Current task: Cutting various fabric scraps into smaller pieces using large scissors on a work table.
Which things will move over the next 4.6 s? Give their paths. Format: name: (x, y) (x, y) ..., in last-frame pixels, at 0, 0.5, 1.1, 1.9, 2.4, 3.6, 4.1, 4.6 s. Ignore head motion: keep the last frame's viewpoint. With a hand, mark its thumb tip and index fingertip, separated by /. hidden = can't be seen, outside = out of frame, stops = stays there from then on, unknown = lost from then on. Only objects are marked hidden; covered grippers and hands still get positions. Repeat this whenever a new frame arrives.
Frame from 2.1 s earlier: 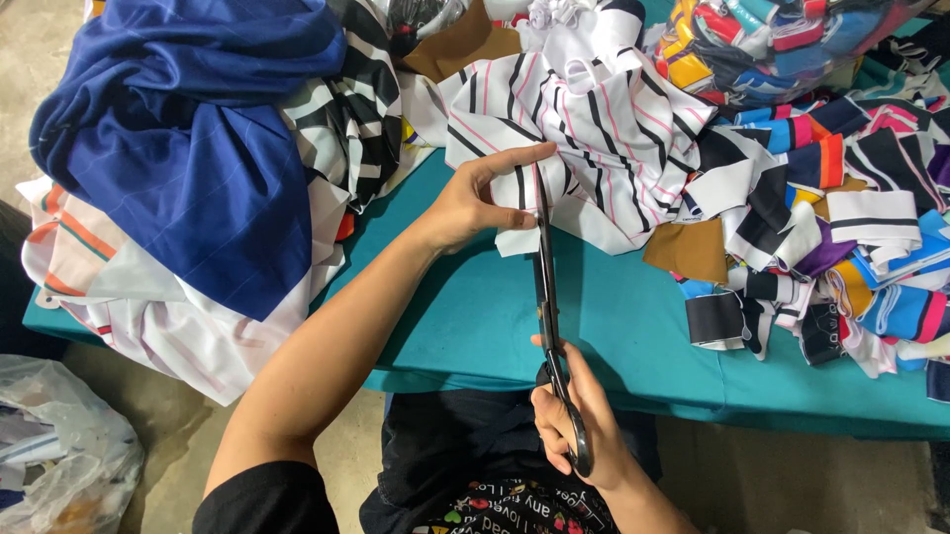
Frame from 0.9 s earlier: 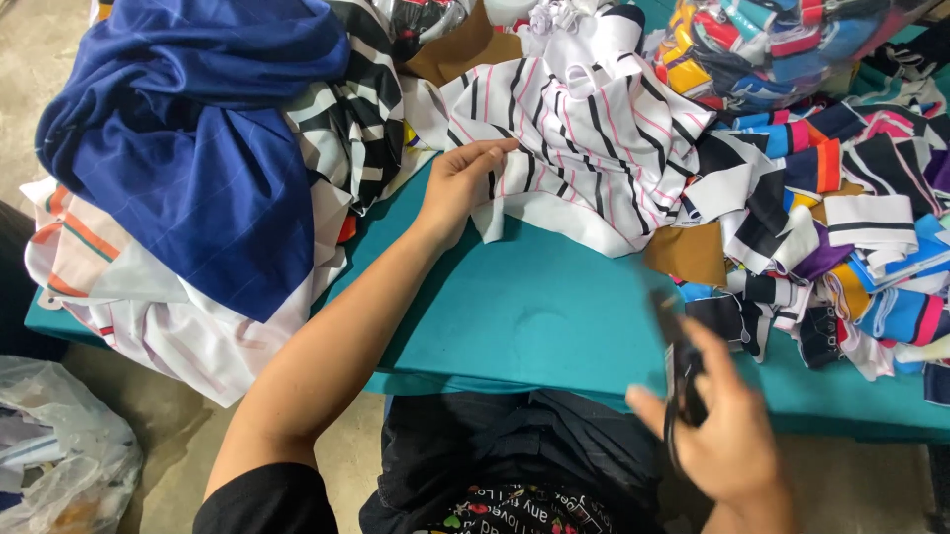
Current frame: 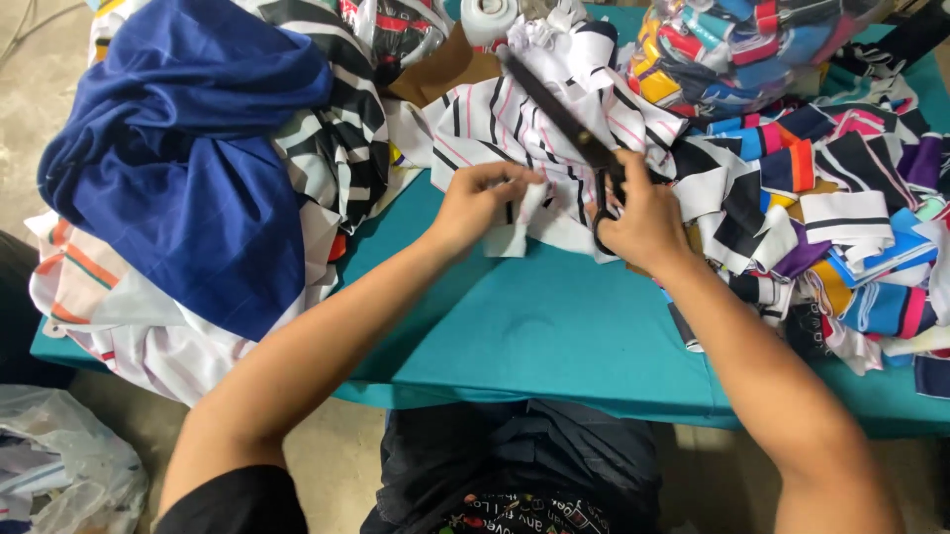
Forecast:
large black scissors: (591, 148) (640, 116) (566, 180) (557, 222) (563, 225) (513, 228) stops
white fabric with black and pink stripes: (546, 160) (548, 158) (549, 141) (560, 144) (562, 146) stops
left hand: (524, 185)/(547, 176) (508, 167)/(533, 155) (470, 148)/(486, 132) (470, 143)/(460, 91) (462, 133)/(453, 87) (489, 170)/(472, 88) (490, 173)/(473, 89) (477, 156)/(471, 94)
right hand: (594, 208)/(612, 161) (600, 181)/(630, 114) (574, 184)/(552, 211) (662, 253)/(557, 265) (672, 251)/(560, 261) (531, 296)/(511, 269) (528, 297)/(513, 271) (534, 305)/(512, 275)

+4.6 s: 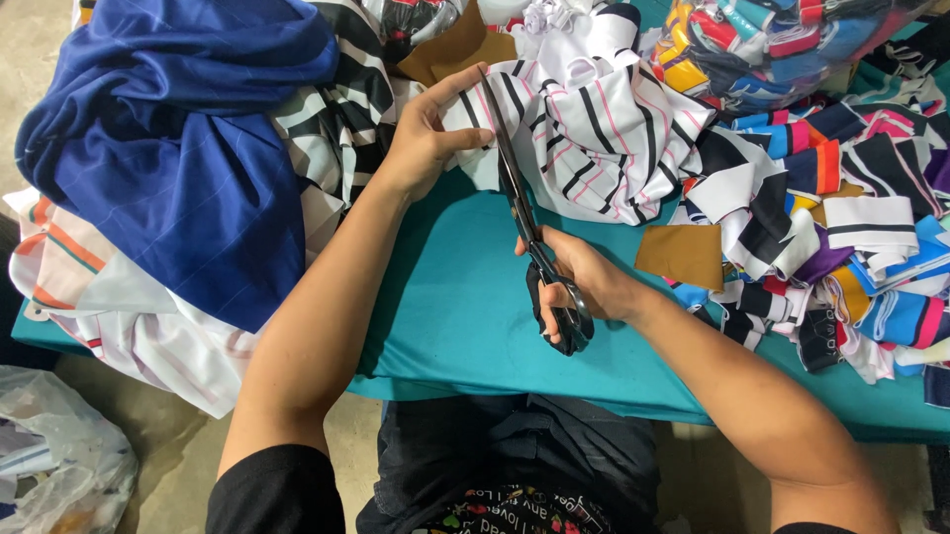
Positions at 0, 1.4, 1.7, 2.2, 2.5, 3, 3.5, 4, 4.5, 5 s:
left hand: (490, 137)/(485, 70) (481, 125)/(478, 65) (482, 133)/(482, 72) (482, 137)/(481, 67) (469, 105)/(475, 71) (480, 129)/(480, 72) (494, 143)/(480, 61) (498, 147)/(481, 63) (500, 147)/(481, 60) (486, 125)/(475, 58)
right hand: (547, 296)/(522, 263) (529, 302)/(516, 263) (539, 298)/(508, 259) (543, 295)/(504, 256) (548, 292)/(504, 261) (566, 283)/(510, 257) (557, 288)/(517, 255) (555, 290)/(519, 256) stops

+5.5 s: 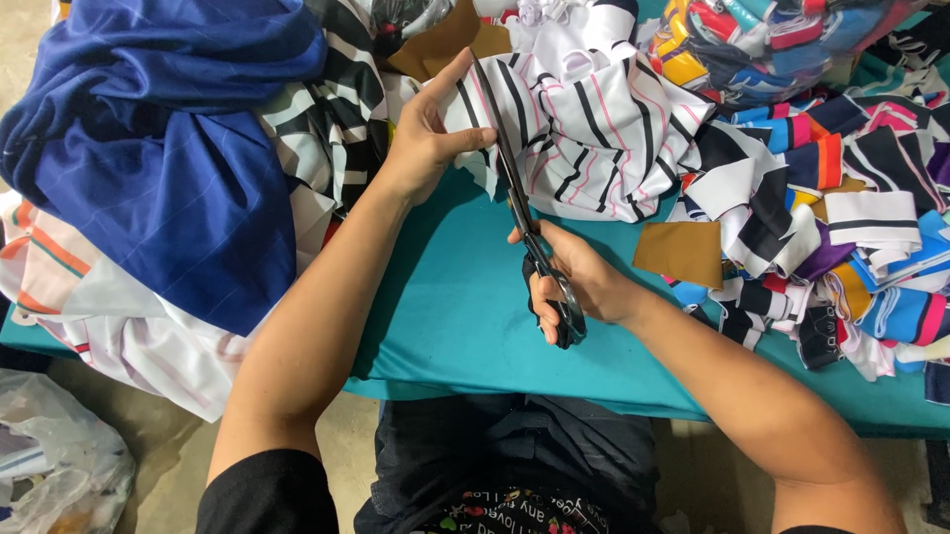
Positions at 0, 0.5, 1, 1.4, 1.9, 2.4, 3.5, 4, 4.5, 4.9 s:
left hand: (492, 136)/(469, 52) (471, 109)/(463, 49) (486, 134)/(471, 52) (485, 134)/(467, 47) (475, 123)/(462, 48) (483, 134)/(471, 49) (480, 130)/(467, 48) (452, 82)/(453, 41) (466, 108)/(460, 52) (465, 99)/(462, 52)

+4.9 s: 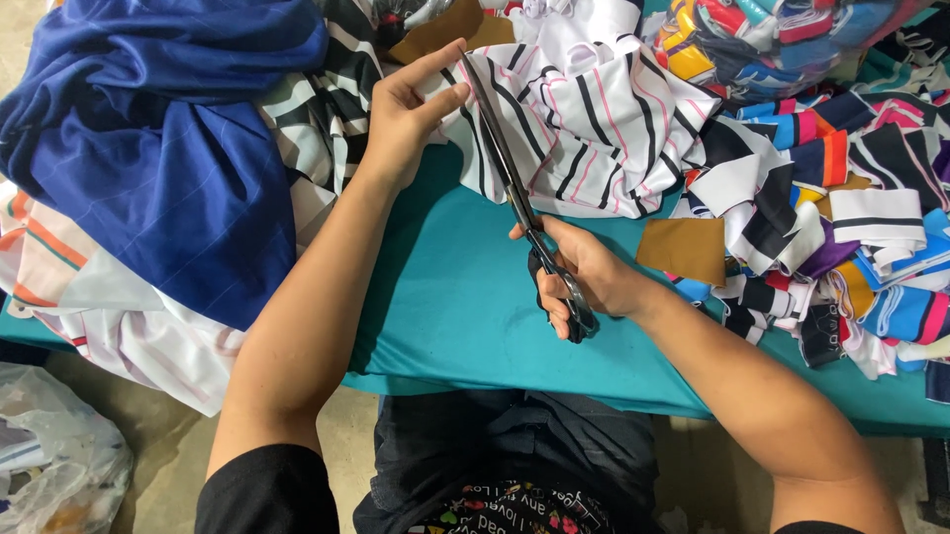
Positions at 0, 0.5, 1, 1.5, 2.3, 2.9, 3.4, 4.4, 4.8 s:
left hand: (467, 91)/(464, 43) (474, 109)/(461, 40) (490, 128)/(468, 38) (490, 130)/(468, 38) (493, 134)/(470, 39) (494, 134)/(469, 39) (494, 137)/(470, 38) (485, 122)/(469, 43) (486, 124)/(465, 36)

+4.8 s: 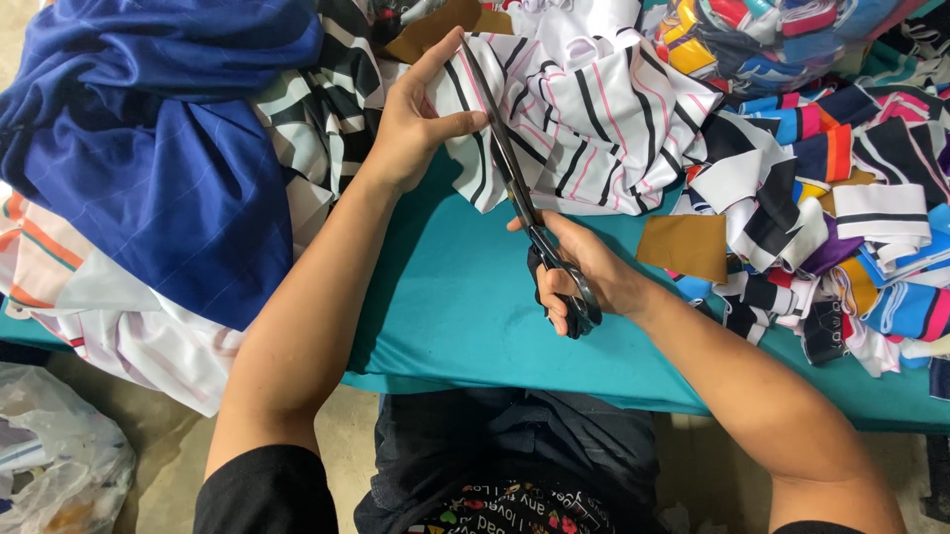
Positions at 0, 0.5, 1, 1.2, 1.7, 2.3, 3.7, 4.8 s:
left hand: (484, 121)/(462, 32) (487, 120)/(463, 31) (474, 101)/(461, 29) (470, 99)/(461, 36) (468, 108)/(464, 42) (480, 124)/(467, 42) (488, 127)/(465, 37) (480, 113)/(463, 35)
right hand: (555, 281)/(510, 233) (543, 280)/(508, 235) (535, 281)/(506, 231) (538, 285)/(504, 233) (544, 284)/(510, 239) (547, 280)/(507, 231) (559, 273)/(509, 229) (547, 276)/(510, 232)

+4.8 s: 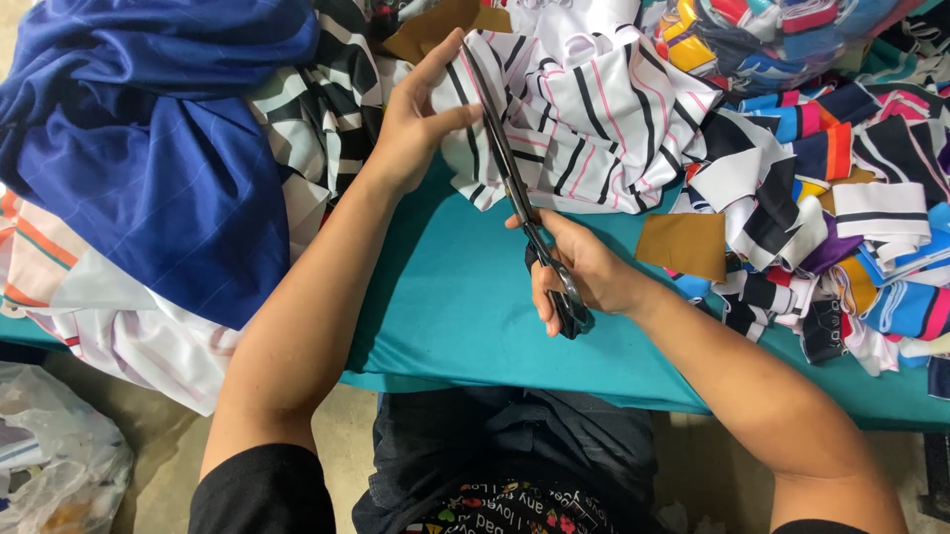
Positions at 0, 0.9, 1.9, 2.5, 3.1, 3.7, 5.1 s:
left hand: (477, 112)/(460, 33) (485, 123)/(464, 35) (482, 120)/(461, 37) (469, 93)/(460, 34) (483, 114)/(460, 36) (478, 108)/(460, 32) (459, 101)/(450, 32)

